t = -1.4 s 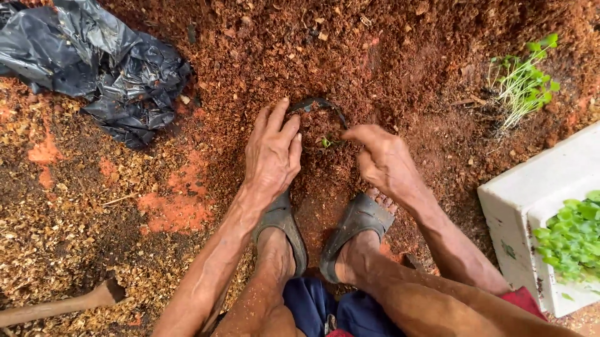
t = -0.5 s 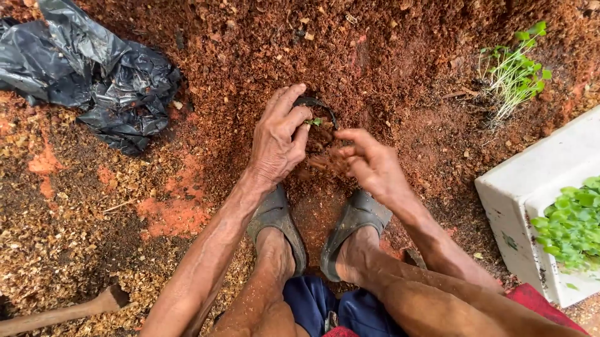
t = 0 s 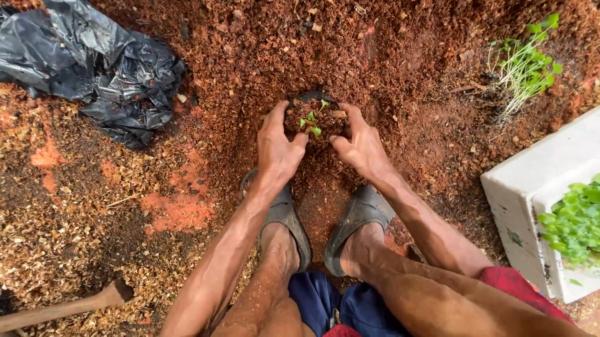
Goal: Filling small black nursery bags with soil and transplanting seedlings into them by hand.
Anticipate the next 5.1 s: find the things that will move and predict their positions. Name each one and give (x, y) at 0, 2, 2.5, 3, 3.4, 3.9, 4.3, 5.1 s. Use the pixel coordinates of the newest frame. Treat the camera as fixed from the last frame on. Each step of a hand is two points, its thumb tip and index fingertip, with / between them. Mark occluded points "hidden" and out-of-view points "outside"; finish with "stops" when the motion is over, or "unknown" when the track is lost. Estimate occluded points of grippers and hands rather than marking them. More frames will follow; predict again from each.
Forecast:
black nursery bag with soil and seedling: (314, 120) outside outside hidden hidden hidden hidden hidden
small black nursery bag: hidden hidden hidden hidden hidden hidden (278, 93) (348, 126)
right hand: (335, 144)/(339, 107) outside outside/(427, 336) (548, 309)/(552, 286) (347, 190)/(330, 178) (371, 125)/(350, 107) (335, 137)/(326, 87) (370, 129)/(365, 125)

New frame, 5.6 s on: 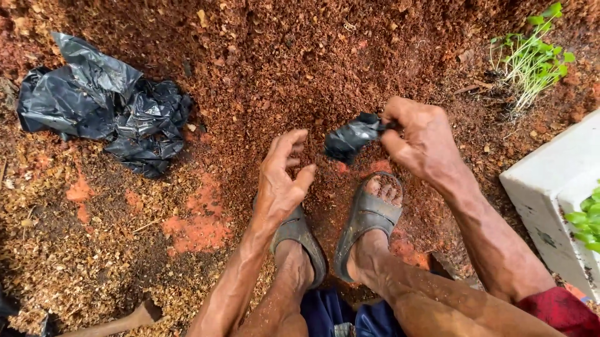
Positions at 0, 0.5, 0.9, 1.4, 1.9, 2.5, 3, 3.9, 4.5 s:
small black nursery bag: (354, 138) (337, 149) (333, 150) (332, 157) (332, 157) (342, 149) (334, 135) (340, 153) (318, 161)
left hand: (315, 164)/(307, 132) (320, 155)/(325, 143) (329, 154)/(323, 139) (320, 158)/(322, 140) (300, 151)/(318, 145) (325, 149)/(334, 139) (312, 165)/(334, 129) (307, 161)/(328, 147) (274, 169)/(311, 131)
right hand: (392, 130)/(384, 131) (381, 146)/(368, 141) (364, 150)/(354, 154) (360, 149)/(352, 153) (369, 145)/(359, 144) (355, 181)/(340, 158) (348, 184)/(341, 159) (352, 185)/(356, 172) (360, 220)/(339, 198)

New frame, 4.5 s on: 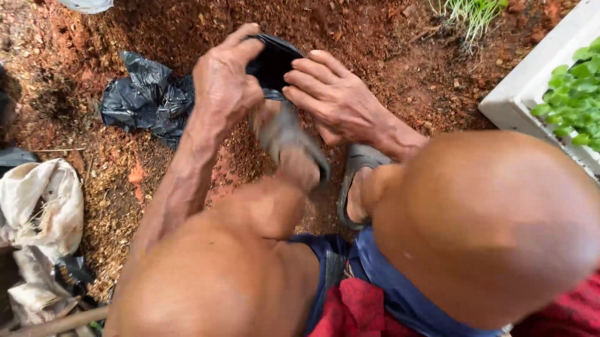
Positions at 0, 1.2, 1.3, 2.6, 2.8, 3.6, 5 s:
small black nursery bag: (272, 66) (292, 95) (290, 96) (292, 110) (287, 104) stops
left hand: (245, 77)/(264, 46) (280, 115)/(280, 107) (281, 105)/(279, 90) (284, 107)/(284, 107) (278, 104)/(278, 104) (279, 110)/(284, 107) (274, 96)/(284, 98)
right hand: (319, 117)/(294, 94) (292, 52)/(288, 61) (285, 64)/(287, 66) (300, 102)/(283, 96) (304, 91)/(277, 83) (316, 95)/(301, 90) (318, 23)/(306, 0)

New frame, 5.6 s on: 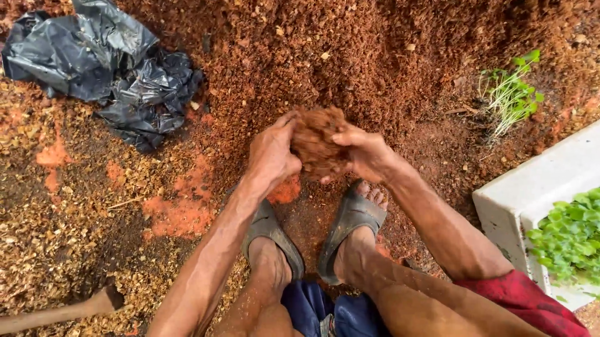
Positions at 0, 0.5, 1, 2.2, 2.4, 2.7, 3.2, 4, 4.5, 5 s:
small black nursery bag: (314, 150) (302, 141) (317, 152) (277, 148) (235, 152) (213, 173) (295, 135) (307, 125) (311, 124) (305, 127)
left hand: (293, 146)/(299, 113) (283, 152)/(295, 124) (292, 164)/(306, 131) (254, 149)/(266, 124) (223, 154)/(215, 132) (193, 184)/(190, 150) (280, 149)/(264, 123) (290, 109)/(291, 103) (291, 119)/(291, 99) (309, 138)/(286, 104)
right hand: (332, 144)/(317, 118) (321, 155)/(300, 140) (359, 120)/(350, 106) (343, 179)/(331, 178) (360, 115)/(349, 88) (280, 175)/(264, 171) (353, 80)/(350, 59) (330, 133)/(319, 108) (331, 157)/(323, 141) (449, 155)/(443, 140)

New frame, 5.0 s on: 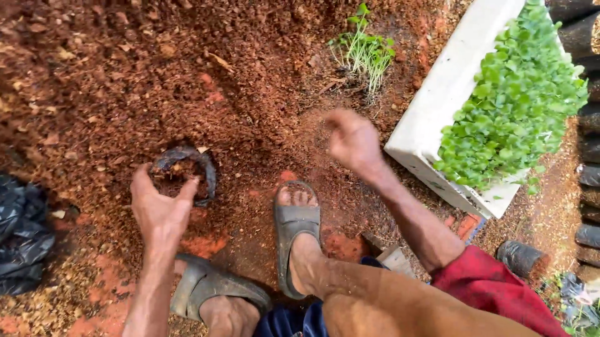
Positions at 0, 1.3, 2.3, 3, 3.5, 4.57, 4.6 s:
small black nursery bag: (184, 176) (183, 174) (146, 186) stops
green seedling with two leaves: hidden (373, 21) (218, 112) (226, 121) (224, 123) (208, 114) (208, 112)
long-stemmed green seedling: hidden hidden (298, 94) (324, 42) stops
small thin seedling: hidden hidden hidden hidden (259, 127) (329, 93) (329, 93)
left hand: (190, 186)/(149, 165) (180, 178)/(161, 154) (220, 155)/(218, 140) (229, 168)/(244, 149) (221, 169)/(241, 154) (216, 160)/(221, 139) (217, 160)/(222, 138)
right hand: (334, 133)/(321, 123) (366, 57)/(364, 63) (295, 107)/(290, 108) (249, 145)/(229, 131) (262, 134)/(254, 132) (246, 154)/(230, 144) (244, 155)/(228, 145)

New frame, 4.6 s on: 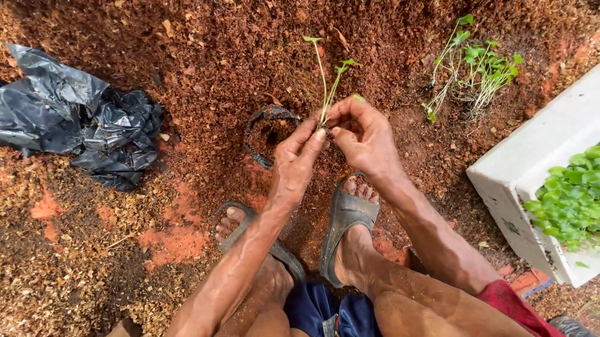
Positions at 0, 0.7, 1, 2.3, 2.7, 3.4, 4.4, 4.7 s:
green seedling with two leaves: (326, 84) (313, 97) (290, 101) (238, 127) (232, 130) (243, 134) (238, 112) (238, 112)
small thin seedling: hidden (348, 107) (355, 100) (387, 81) stops
left hand: (321, 131)/(329, 112) (323, 121)/(323, 120) (317, 122)/(315, 122) (263, 130)/(265, 124) (259, 132)/(261, 127) (254, 147)/(263, 137) (262, 160)/(260, 154) (254, 152)/(255, 167)
right hand: (343, 134)/(332, 120) (340, 136)/(330, 132) (342, 125)/(339, 122) unknown

